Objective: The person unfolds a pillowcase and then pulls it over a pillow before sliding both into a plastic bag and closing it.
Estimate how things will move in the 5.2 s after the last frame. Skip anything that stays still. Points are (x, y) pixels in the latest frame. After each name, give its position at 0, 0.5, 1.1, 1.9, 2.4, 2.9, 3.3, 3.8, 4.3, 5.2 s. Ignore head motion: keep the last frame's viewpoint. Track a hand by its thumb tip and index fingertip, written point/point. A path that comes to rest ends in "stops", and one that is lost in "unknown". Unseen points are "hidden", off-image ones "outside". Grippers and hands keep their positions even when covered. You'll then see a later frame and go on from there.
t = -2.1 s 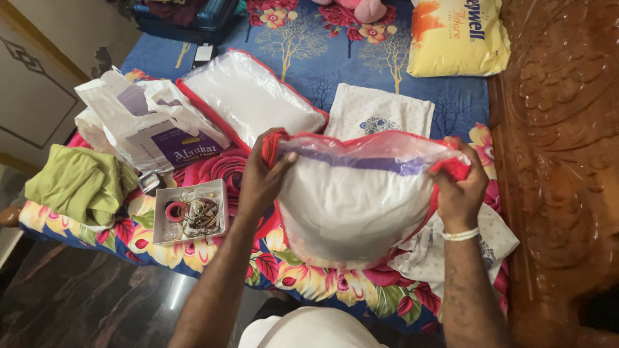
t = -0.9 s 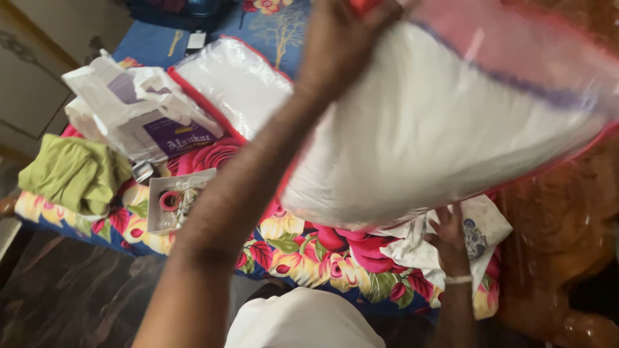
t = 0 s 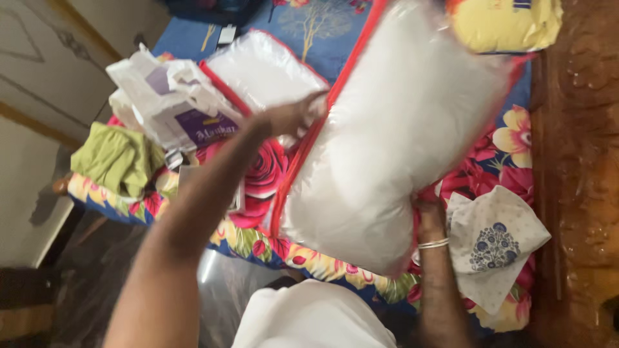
white pillow in red and clear plastic bag: (392, 140) (366, 195) (404, 197) (462, 251) (422, 237) (396, 227) (372, 235) (335, 232) (324, 211) (326, 234)
white pillowcase with blue motifs: (416, 100) (416, 100) (416, 100) (416, 100) (416, 100) (386, 52) (390, 51) (390, 44) (395, 32) (392, 4)
left hand: (315, 135)/(334, 91) (333, 151)/(329, 164) (361, 155)/(362, 161) (346, 194)/(351, 191) (341, 169)/(343, 169) (346, 166)/(349, 167) (362, 150)/(360, 153) (361, 136)/(359, 141) (347, 140)/(347, 144) (330, 151)/(334, 151)
right hand: (415, 198)/(413, 181) (417, 192)/(416, 202) (462, 199)/(470, 215) (467, 291)/(477, 304) (427, 309)/(432, 312) (387, 293)/(391, 294) (354, 292)/(358, 291) (315, 288)/(318, 284) (302, 254)/(306, 251) (359, 214)/(355, 215)

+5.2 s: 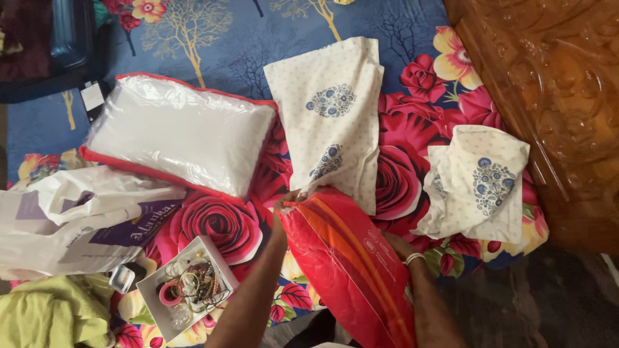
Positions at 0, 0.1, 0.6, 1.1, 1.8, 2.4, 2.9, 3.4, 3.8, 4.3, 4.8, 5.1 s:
white pillow in red and clear plastic bag: (350, 269) (348, 268) (325, 242) (320, 212) (339, 245) (339, 245) (339, 245) (339, 245) (339, 245) (339, 245) (339, 245) (355, 257)
white pillowcase with blue motifs: (329, 121) (329, 122) (322, 95) (348, 82) (329, 106) (322, 71) (286, 117) (287, 133) (299, 135) (303, 153) (305, 162) (312, 161)
left hand: (302, 195)/(305, 190) (306, 194)/(309, 189) (301, 124)/(308, 128) (311, 99)/(317, 89) (300, 154)/(302, 138) (272, 130)/(269, 116) (210, 158)/(208, 162) (223, 174)/(223, 175) (234, 212)/(234, 211) (239, 268)/(238, 261) (236, 286)/(236, 277) (271, 285)/(268, 277)
right hand: (371, 235)/(365, 233) (368, 237)/(362, 237) (353, 202)/(352, 207) (382, 170)/(379, 177) (378, 105)/(391, 83) outside (340, 54)/(340, 34) (370, 76)/(362, 72) (373, 77)/(355, 73) (381, 92)/(362, 82) (394, 99)/(379, 84) (394, 121)/(386, 103)

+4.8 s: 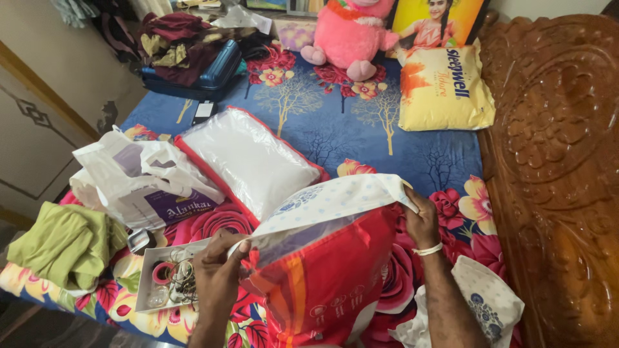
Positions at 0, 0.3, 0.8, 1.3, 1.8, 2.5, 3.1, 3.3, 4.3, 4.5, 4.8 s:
white pillow in red and clear plastic bag: (324, 278) (330, 278) (328, 279) (334, 275) (335, 267) (352, 283) (370, 280) (373, 285) (352, 286) (338, 283) (330, 278)
white pillowcase with blue motifs: (329, 200) (334, 203) (329, 203) (339, 200) (348, 185) (388, 188) (384, 196) (378, 199) (388, 185) (359, 196) (335, 197)
left hand: (247, 244)/(249, 240) (271, 252)/(272, 246) (261, 248)/(263, 245) (286, 252)/(288, 240) (301, 218)/(302, 214) (372, 220)/(375, 212) (346, 199)/(352, 197) (332, 200)/(336, 198) (334, 210)/(332, 205) (344, 229)/(349, 215) (334, 268)/(344, 239)
right hand: (406, 196)/(400, 182) (401, 213)/(400, 197) (388, 206)/(395, 197) (400, 202)/(399, 202) (402, 208)/(415, 198) (358, 221)/(373, 219) (403, 232)/(407, 231) (410, 238)/(414, 239) (347, 246)/(359, 234) (327, 245)/(339, 226) (306, 245)/(319, 220)

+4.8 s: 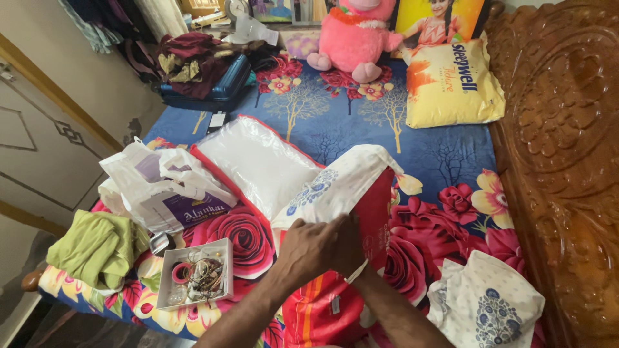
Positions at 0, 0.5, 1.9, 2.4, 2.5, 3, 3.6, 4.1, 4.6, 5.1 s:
white pillow in red and clear plastic bag: (334, 266) (329, 259) (333, 261) (299, 278) (300, 283) (301, 287) (291, 287) (290, 279) (293, 265) (293, 274)
white pillowcase with blue motifs: (334, 187) (314, 193) (309, 204) (254, 224) (256, 225) (241, 229) (252, 221) (254, 210) (286, 202) (285, 199)
left hand: (336, 254)/(344, 226) (324, 250)/(312, 233) (301, 270)/(294, 252) (318, 243)/(301, 220) (310, 241)/(299, 232) (302, 243)/(312, 216) (324, 227)/(323, 208) (326, 216)/(328, 201) (344, 262)/(353, 241) (326, 238)/(338, 221)
right hand: (312, 236)/(323, 213) (331, 236)/(330, 238) (384, 184)/(379, 190) (326, 213)/(332, 215) (324, 220)/(329, 220) (328, 245)/(323, 212) (318, 246)/(320, 234) (311, 242)/(314, 220) (311, 234)/(325, 221) (307, 231)/(312, 209)

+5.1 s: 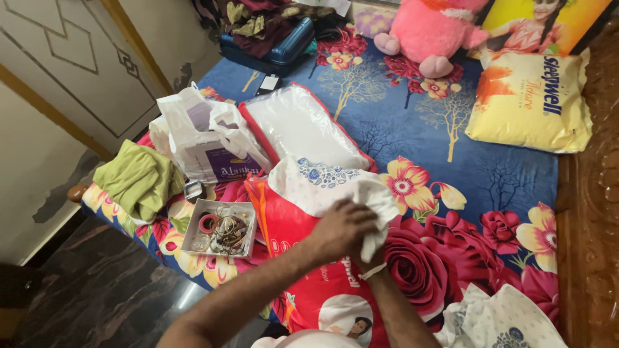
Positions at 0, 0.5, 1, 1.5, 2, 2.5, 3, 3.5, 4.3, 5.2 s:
white pillow in red and clear plastic bag: (319, 266) (318, 263) (338, 262) (348, 260) (348, 260) (366, 256) (389, 263) (395, 275) (400, 263) (384, 274)
white pillowcase with blue motifs: (329, 189) (345, 219) (372, 209) (386, 206) (377, 200) (402, 186) (445, 196) (384, 207) (419, 186) (373, 203)
left hand: (361, 240)/(379, 227) (344, 196)/(361, 187) (318, 195)/(322, 182) (313, 171)/(306, 161) (294, 176)/(300, 169) (316, 184)/(323, 185) (377, 198)/(375, 197) (353, 195)/(355, 189) (384, 190)/(382, 201) (349, 251)/(361, 244)
right hand: (342, 227)/(354, 207) (362, 258)/(357, 244) (390, 255)/(399, 244) (420, 261)/(415, 250) (420, 256)/(414, 243) (397, 241)/(418, 224) (366, 224)/(395, 197) (435, 240)/(442, 214) (388, 231)/(391, 206) (437, 202)/(438, 197)

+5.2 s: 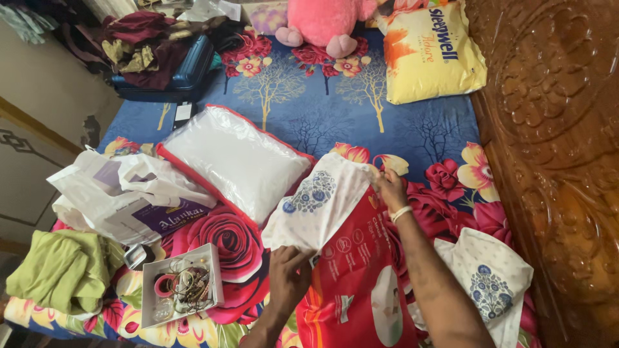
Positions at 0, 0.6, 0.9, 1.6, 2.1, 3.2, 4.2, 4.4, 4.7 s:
white pillow in red and clear plastic bag: (350, 266) (342, 261) (348, 268) (355, 269) (303, 262) (314, 255) (303, 229) (304, 228) (307, 235)
white pillowcase with blue motifs: (317, 201) (318, 192) (330, 195) (340, 199) (275, 187) (274, 191) (259, 147) stops
left hand: (305, 262)/(314, 251) (273, 235)/(275, 226) (285, 230)/(285, 227) (297, 251)/(301, 237) (272, 226)/(279, 221) (248, 230)/(239, 224) (252, 220)/(240, 213) (253, 217)/(236, 209) (261, 220)/(247, 203)
right hand: (378, 175)/(377, 169) (377, 196)/(375, 196) (395, 206)/(396, 210) (406, 213)/(402, 215) (296, 206)/(300, 208) (318, 189)/(320, 181) (290, 182)/(287, 175) (291, 182)/(287, 174) (295, 179)/(294, 176)

